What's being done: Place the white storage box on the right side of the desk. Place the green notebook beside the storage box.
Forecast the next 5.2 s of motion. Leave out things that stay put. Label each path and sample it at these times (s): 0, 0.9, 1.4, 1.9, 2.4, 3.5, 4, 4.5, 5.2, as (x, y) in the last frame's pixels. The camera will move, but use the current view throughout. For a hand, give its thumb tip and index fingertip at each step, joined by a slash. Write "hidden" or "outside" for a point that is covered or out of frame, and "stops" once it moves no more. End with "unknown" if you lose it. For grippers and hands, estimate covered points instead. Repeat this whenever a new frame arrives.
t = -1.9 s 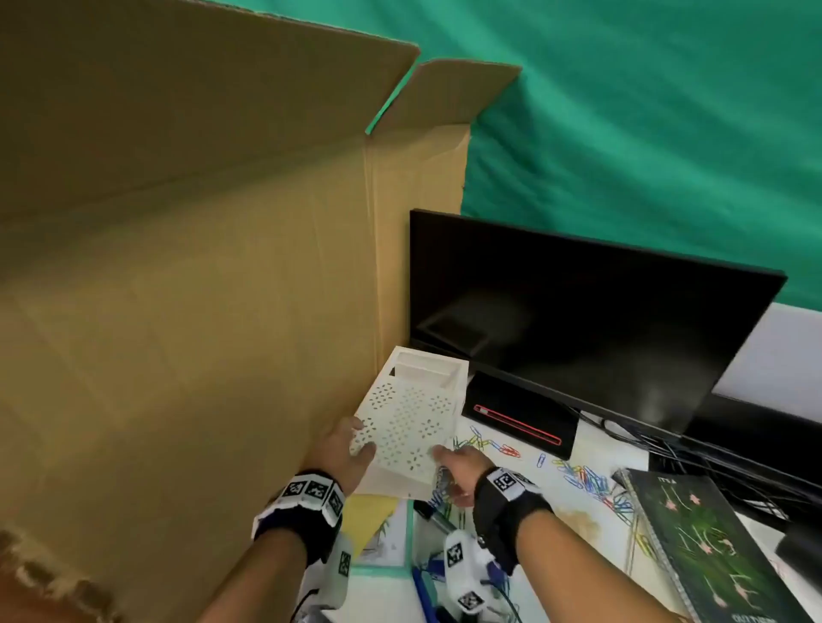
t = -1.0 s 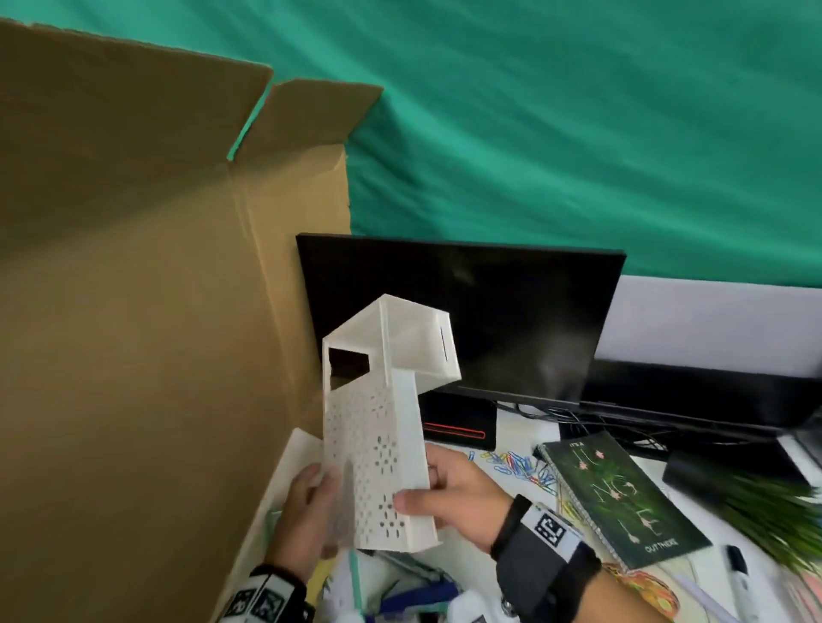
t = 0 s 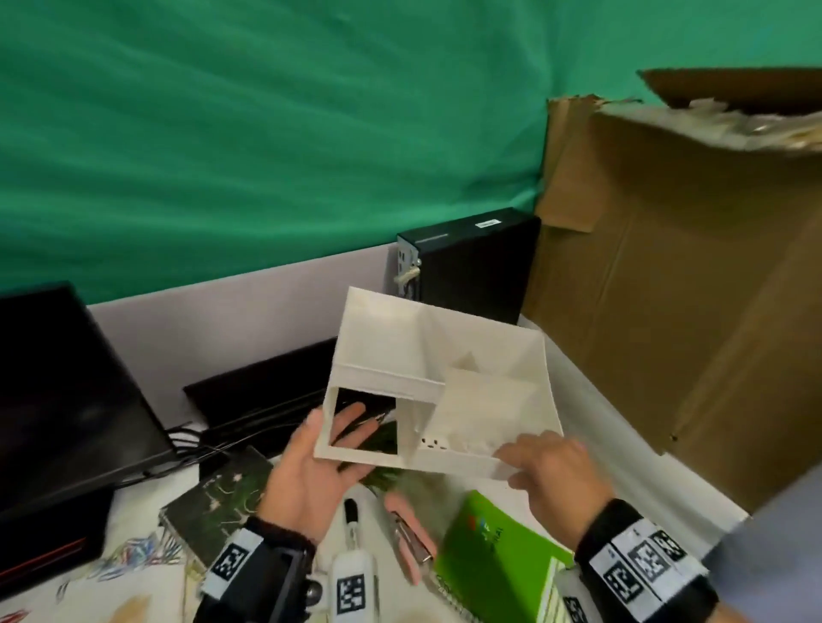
white storage box: (439, 385) (549, 393) (561, 383) (538, 334) (533, 329) stops
green spiral notebook: (503, 565) (503, 565) (503, 565) (503, 565) (503, 565) (534, 556) (593, 443) (573, 435) (564, 439)
pink stapler: (410, 536) (410, 536) (410, 536) (410, 536) (410, 536) (410, 536) (410, 536) (410, 536) (394, 514)
left hand: (319, 413)/(336, 390) (509, 449)/(504, 428) (541, 405)/(519, 392) (487, 458)/(483, 453) (459, 535)/(439, 523) (496, 485)/(517, 468) (466, 491)/(463, 470) (382, 531)/(379, 526) outside
right hand: (512, 471)/(483, 457) (633, 370)/(648, 348) (625, 368)/(641, 349) (589, 316)/(618, 298) (538, 418)/(556, 388) (546, 529)/(542, 505) (612, 471)/(609, 469) (588, 453)/(599, 445) (386, 554)/(408, 520)

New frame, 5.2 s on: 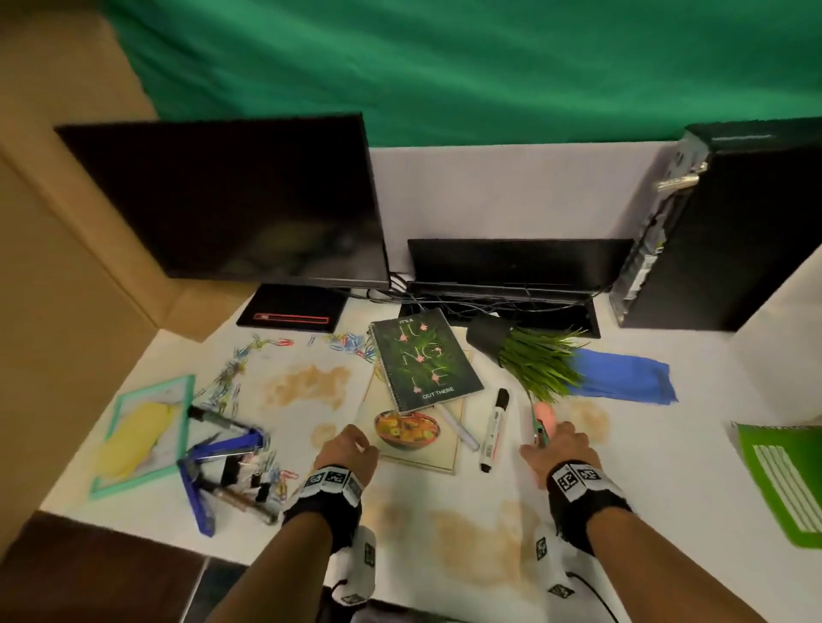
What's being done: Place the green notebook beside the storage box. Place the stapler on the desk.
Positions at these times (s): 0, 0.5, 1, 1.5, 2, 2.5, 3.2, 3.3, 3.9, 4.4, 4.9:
pink stapler: (543, 424) (520, 438) (490, 454) (481, 458) (458, 444) (525, 464) (762, 553) (776, 555) (765, 484) (746, 458) (742, 457)
blue stapler: (212, 469) (233, 445) (222, 446) (201, 440) (220, 425) (368, 432) (635, 486) (658, 493) (720, 506) (714, 491) (718, 511)
left hand: (370, 446)/(365, 445) (211, 440)/(174, 448) (202, 467)/(182, 458) (182, 462)/(169, 447) (209, 413)/(218, 401) (379, 406)/(370, 386) (650, 463)/(638, 427) (680, 477)/(661, 455) (757, 476)/(679, 452) (731, 451)/(677, 415) (727, 439)/(681, 418)
right hand: (521, 449)/(554, 438) (506, 461)/(521, 459) (477, 476)/(495, 463) (470, 481)/(485, 468) (435, 468)/(456, 438) (513, 468)/(516, 454) (774, 532)/(750, 546) (790, 521)/(765, 546) (759, 487)/(763, 497) (748, 466)/(740, 472) (744, 462)/(735, 441)

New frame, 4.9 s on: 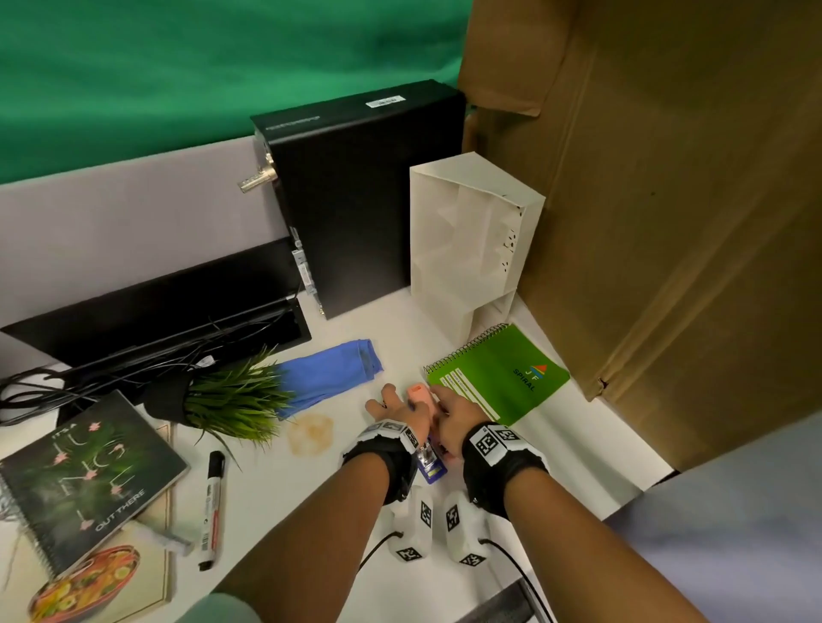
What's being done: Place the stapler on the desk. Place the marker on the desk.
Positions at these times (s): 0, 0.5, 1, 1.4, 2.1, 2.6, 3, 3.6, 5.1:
pink stapler: (421, 402) (434, 417) stops
blue stapler: (428, 455) (423, 441) (418, 428) stops
white marker with black cap: (211, 509) (211, 509) (208, 509) (247, 513) (329, 436) (366, 439) (381, 427) (393, 425) (393, 425)
light grey marker: (159, 537) (159, 537) (167, 540) (185, 534) (254, 446) (354, 445) (372, 435) (382, 441) (382, 441)
left hand: (414, 389)/(388, 384) (314, 447)/(304, 456) (121, 565)/(148, 536) (151, 546)/(170, 527) (249, 460)/(245, 452) (363, 440)/(351, 451) (374, 453)/(369, 436) (324, 488)/(342, 469) outside
right hand: (426, 404)/(422, 386) (336, 395)/(328, 387) (215, 531)/(196, 514) (250, 536)/(231, 514) (333, 451)/(334, 423) (379, 482)/(375, 445) (390, 476)/(384, 445) (339, 490)/(343, 468) outside

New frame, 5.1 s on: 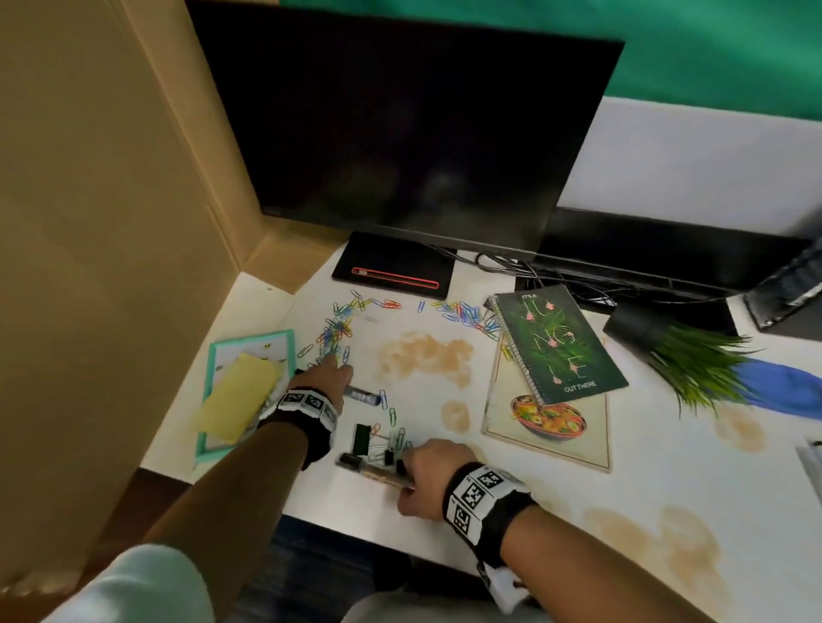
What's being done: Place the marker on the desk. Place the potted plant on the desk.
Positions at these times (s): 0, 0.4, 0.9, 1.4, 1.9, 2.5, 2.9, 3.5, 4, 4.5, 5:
brown marker with black cap: (375, 471) (437, 445) (692, 443) (785, 469) (787, 456) (813, 465) outside outside outside stops
grey-green marker with black cap: (353, 393) (350, 397) (399, 343) (647, 419) (789, 453) (810, 465) (818, 467) outside outside stops
potted grass plant: (677, 352) (677, 352) (677, 352) (677, 352) (677, 352) (677, 352) (677, 352) (677, 352) (674, 339) (633, 338) (695, 378)
left hand: (333, 393)/(343, 381) (337, 390)/(344, 384) (393, 355)/(392, 339) (638, 428)/(630, 425) (805, 503)/(783, 482) (816, 512)/(805, 484) outside/(819, 489) (805, 508)/(803, 484) (612, 431)/(619, 424) (595, 402)/(600, 391) (714, 414)/(701, 336)
right hand: (400, 497)/(412, 484) (472, 465)/(476, 459) (716, 402)/(684, 411) (794, 486)/(782, 456) (812, 484)/(791, 449) outside/(818, 479) outside (811, 492)/(796, 465) (694, 359)/(699, 348) (655, 368)/(672, 314) (761, 380)/(729, 358)

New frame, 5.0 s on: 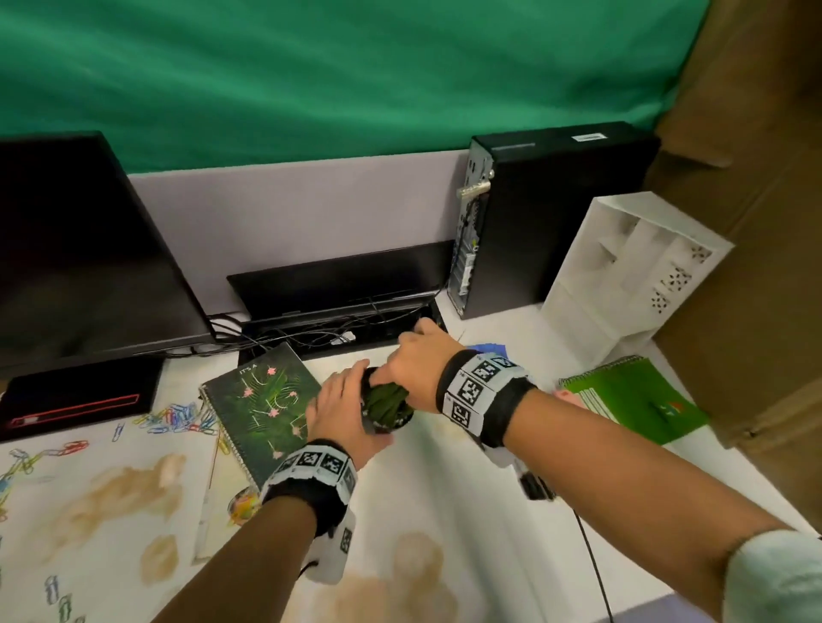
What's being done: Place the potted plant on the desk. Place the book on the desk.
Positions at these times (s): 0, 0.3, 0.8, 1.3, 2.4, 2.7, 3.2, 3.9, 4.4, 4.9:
potted grass plant: (387, 398) (426, 366) (527, 350) (553, 297) (545, 296) stops
dark green jungle book: (266, 411) (266, 411) (266, 411) (266, 411) (266, 411) (272, 413) (271, 419) (483, 399) (657, 404) (640, 400)
left hand: (393, 432)/(366, 364) (446, 425)/(415, 384) (550, 415)/(519, 357) (494, 411)/(494, 400) (274, 457)/(266, 465) (234, 494)/(222, 503) (242, 482)/(235, 479) (442, 395)/(442, 383) (565, 403)/(559, 398) (514, 419)/(515, 417)
right hand: (397, 394)/(375, 382) (468, 345)/(441, 302) (509, 396)/(525, 346) (532, 327)/(555, 311) (398, 374)/(407, 369) (303, 428)/(346, 394) (312, 422)/(321, 425) (503, 393)/(504, 386) (692, 419)/(697, 436) (657, 424)/(650, 430)

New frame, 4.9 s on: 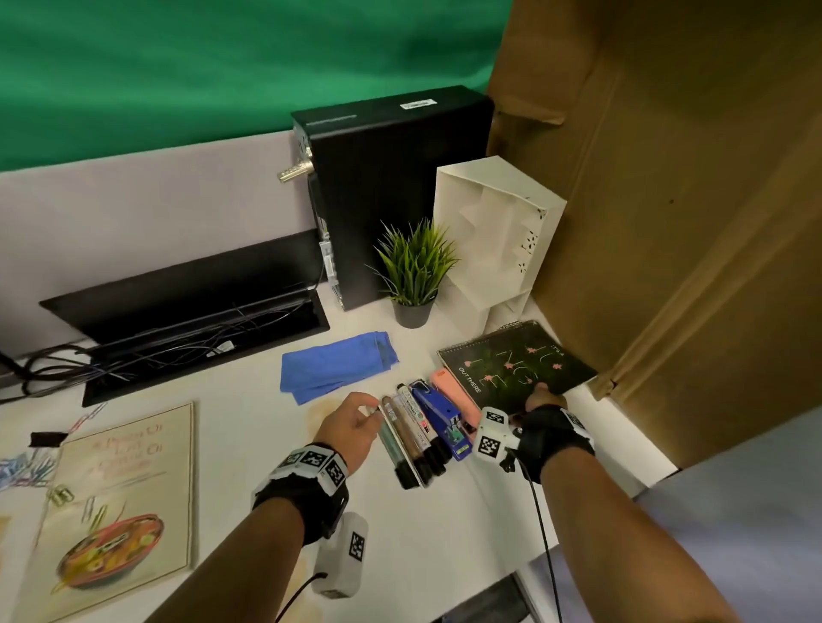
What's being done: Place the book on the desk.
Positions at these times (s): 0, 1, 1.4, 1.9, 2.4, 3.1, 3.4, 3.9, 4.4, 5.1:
cream cookbook with bowl picture: (116, 511) (116, 511) (116, 511) (116, 511) (107, 511) (83, 465) (193, 417) (441, 391) (546, 358) (523, 383)
left hand: (380, 409)/(381, 407) (405, 464)/(399, 443) (291, 470)/(290, 469) (77, 553)/(40, 542) (72, 570)/(41, 536) (111, 514)/(92, 498) (148, 450)/(161, 444) (320, 406)/(334, 398) (352, 424)/(362, 420) (341, 432)/(349, 428)
right hand: (533, 388)/(533, 394) (515, 428)/(541, 412) (444, 357)/(448, 343) (189, 505)/(225, 475) (138, 537)/(192, 513) (125, 473)/(138, 444) (226, 463)/(240, 426) (463, 424)/(478, 406) (545, 394)/(568, 380) (519, 409)/(536, 420)

